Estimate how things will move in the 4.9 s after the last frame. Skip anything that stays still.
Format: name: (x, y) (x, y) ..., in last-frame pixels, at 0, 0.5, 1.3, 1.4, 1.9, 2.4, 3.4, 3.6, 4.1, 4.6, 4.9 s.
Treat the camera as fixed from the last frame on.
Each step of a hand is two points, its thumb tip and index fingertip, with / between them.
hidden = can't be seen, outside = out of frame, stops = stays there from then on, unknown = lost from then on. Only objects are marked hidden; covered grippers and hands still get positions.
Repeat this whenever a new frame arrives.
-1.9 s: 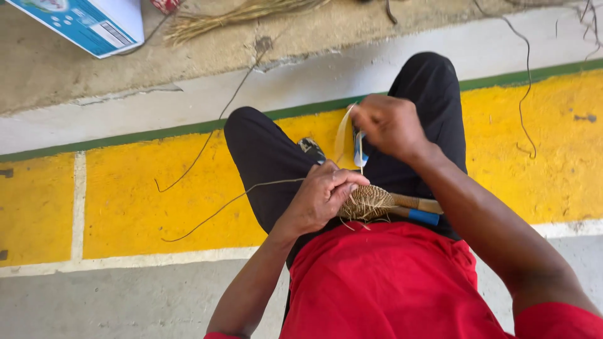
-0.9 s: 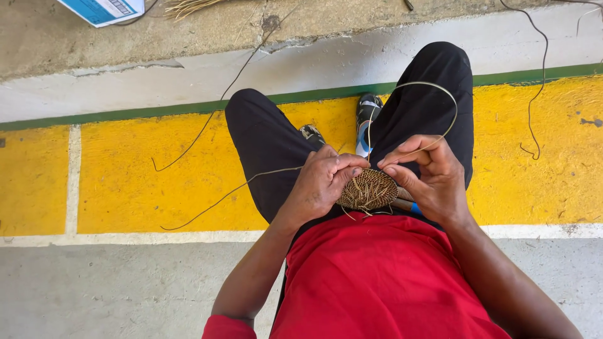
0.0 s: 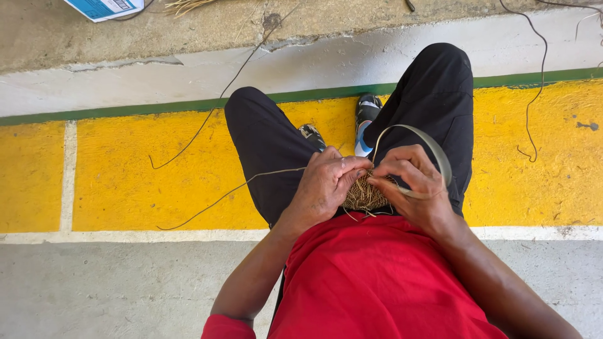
small oval woven straw piece: (365, 192) (373, 196) (375, 198) (374, 200) (377, 194) (375, 192) (367, 190) (365, 190) (366, 196) (376, 198) (377, 191)
thin pale weaving strand: (422, 135) (391, 267) (394, 147) (390, 123) (392, 168) (431, 100) (436, 105) (433, 133) (454, 188) (393, 263) (383, 202)
left hand: (363, 172)/(370, 163) (368, 181)/(377, 173) (369, 182)/(377, 176) (368, 184)/(377, 178) (369, 179)/(379, 171) (363, 167)/(372, 153) (362, 169)/(369, 160) (363, 170)/(370, 160) (360, 178)/(370, 167) (364, 191)/(380, 183) (366, 179)/(377, 171)
right hand: (372, 183)/(377, 171) (379, 168)/(373, 158) (381, 130)/(392, 141) (398, 94)/(408, 111) (375, 130)/(392, 143) (502, 51)/(473, 71) (380, 175)/(384, 167) (376, 178)/(379, 169) (380, 187)/(377, 174) (377, 146)/(372, 145) (381, 144)/(369, 139)

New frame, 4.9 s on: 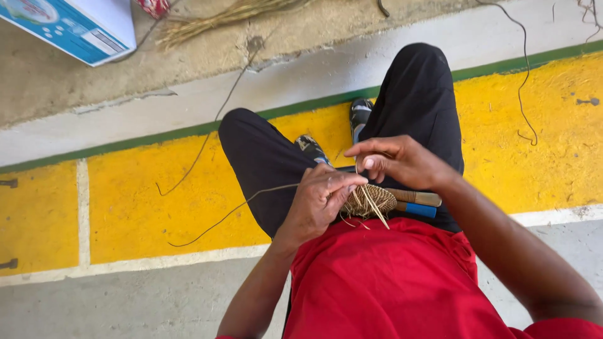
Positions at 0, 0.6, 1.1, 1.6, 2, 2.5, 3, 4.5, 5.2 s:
small oval woven straw piece: (367, 201) (365, 204) (369, 201) (365, 194) (363, 195) (363, 200) (352, 195) (345, 219) (340, 221)
thin pale weaving strand: (377, 211) (350, 129) (359, 157) (354, 136) (405, 120) (401, 227) (406, 207) (411, 246) (427, 239)
left hand: (355, 190)/(365, 181) (353, 189)/(361, 181) (356, 186)/(365, 179) (352, 174)/(354, 164) (352, 173)/(355, 166) (355, 179)/(359, 172) (343, 188)/(351, 178) (339, 236)/(336, 222) (319, 222)/(314, 218)
right hand: (367, 155)/(356, 151) (363, 87)/(373, 75) (349, 146)/(364, 153) (350, 114)/(354, 116) (544, 99)/(520, 98) (374, 169)/(374, 157) (377, 183)/(376, 178) (365, 235)/(369, 218) (371, 234)/(359, 227)

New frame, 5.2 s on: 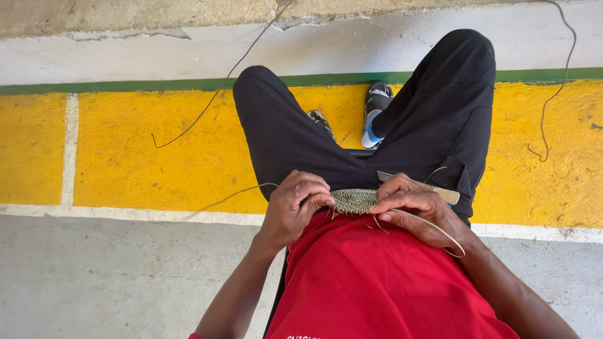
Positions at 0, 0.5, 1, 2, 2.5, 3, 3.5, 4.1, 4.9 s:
small oval woven straw piece: (354, 201) (359, 188) (362, 187) (369, 179) (372, 183) (373, 184) (372, 181) (370, 180) (363, 192)
thin pale weaving strand: (443, 233) (455, 206) (453, 206) (442, 202) (436, 199) (426, 146) (416, 97) (446, 72) (458, 130)
left hand: (332, 198)/(328, 193) (359, 187)/(348, 170) (365, 176)/(331, 174) (360, 157)/(374, 148) (358, 166)/(373, 159) (375, 169)/(381, 151) (371, 171)/(377, 151) (370, 170)/(376, 151) (367, 185)/(363, 177)
right hand: (383, 218)/(373, 209) (384, 190)/(372, 171) (384, 187)/(377, 162) unknown

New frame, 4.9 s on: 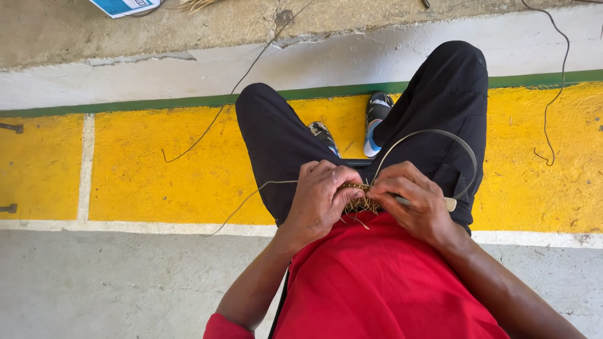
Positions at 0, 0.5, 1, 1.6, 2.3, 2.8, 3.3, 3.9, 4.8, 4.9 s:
small oval woven straw piece: (359, 198) (357, 206) (365, 208) (367, 192) (375, 202) (374, 188) stops
thin pale weaving strand: (449, 135) (440, 293) (436, 291) (410, 162) (423, 106) (443, 129) (447, 102) (403, 243) (398, 118) (397, 117)
left hand: (362, 191)/(358, 183) (353, 222)/(344, 207) (356, 213)/(356, 201) (359, 180)/(356, 178) (370, 190)/(370, 187) (360, 173)/(379, 163) (358, 169)/(374, 158) (368, 171)/(378, 165) (366, 172)/(376, 170) (368, 171)/(376, 169)
right hand: (372, 198)/(377, 189) (372, 229)/(373, 214) (381, 208)/(374, 201) (396, 113)/(388, 116) outside/(478, 25) outside (390, 176)/(394, 170) (382, 165)/(373, 153) (401, 147)/(396, 147) (386, 152)/(382, 161)

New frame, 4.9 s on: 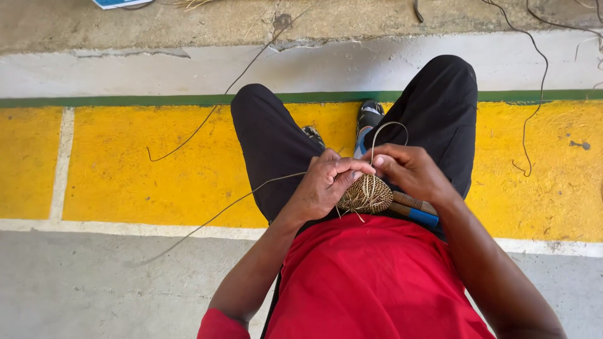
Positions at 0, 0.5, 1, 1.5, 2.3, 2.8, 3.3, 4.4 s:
thin pale weaving strand: (391, 123) (417, 124) (428, 119) (438, 113) (435, 121) (432, 123) (432, 121) (412, 251)
left hand: (362, 174)/(371, 172) (368, 175)/(377, 172) (361, 166)/(369, 164) (360, 168)/(370, 164) (361, 168)/(371, 161) (361, 165)/(370, 160) (359, 164)/(369, 158) (355, 186)/(370, 177)
right hand: (380, 157)/(375, 165) (454, 67)/(448, 103) unknown

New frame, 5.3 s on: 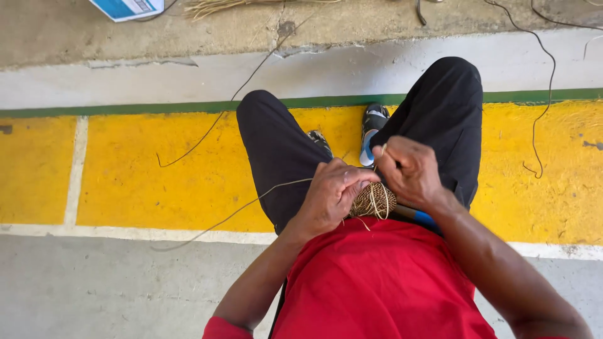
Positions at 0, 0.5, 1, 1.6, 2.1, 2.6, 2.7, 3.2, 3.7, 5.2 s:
small oval woven straw piece: (371, 200) (373, 202) (370, 196) (367, 198) (365, 200) (369, 213) (365, 214) (357, 220) (353, 218) (372, 206)
thin pale weaving strand: (379, 193) (423, 116) (424, 99) (427, 128) (423, 136) (414, 266) (414, 283) (418, 287) (422, 267) (400, 144)
left hand: (369, 183)/(377, 180) (368, 182)/(372, 173) (362, 177)/(372, 171) (364, 176)/(372, 170) (356, 179)/(371, 169) (357, 217)/(353, 206) (359, 226)/(355, 217) (352, 228)/(337, 219) (362, 228)/(343, 222) (366, 191)/(370, 189)
right hand: (379, 146)/(390, 160) (511, 4)/(510, 49) (395, 178)/(402, 162) (380, 185)/(384, 177) (373, 188)/(376, 179) (377, 221)/(375, 206) (378, 230)/(376, 218) (376, 236)/(377, 223) (373, 235)/(374, 225) (378, 174)/(399, 185)

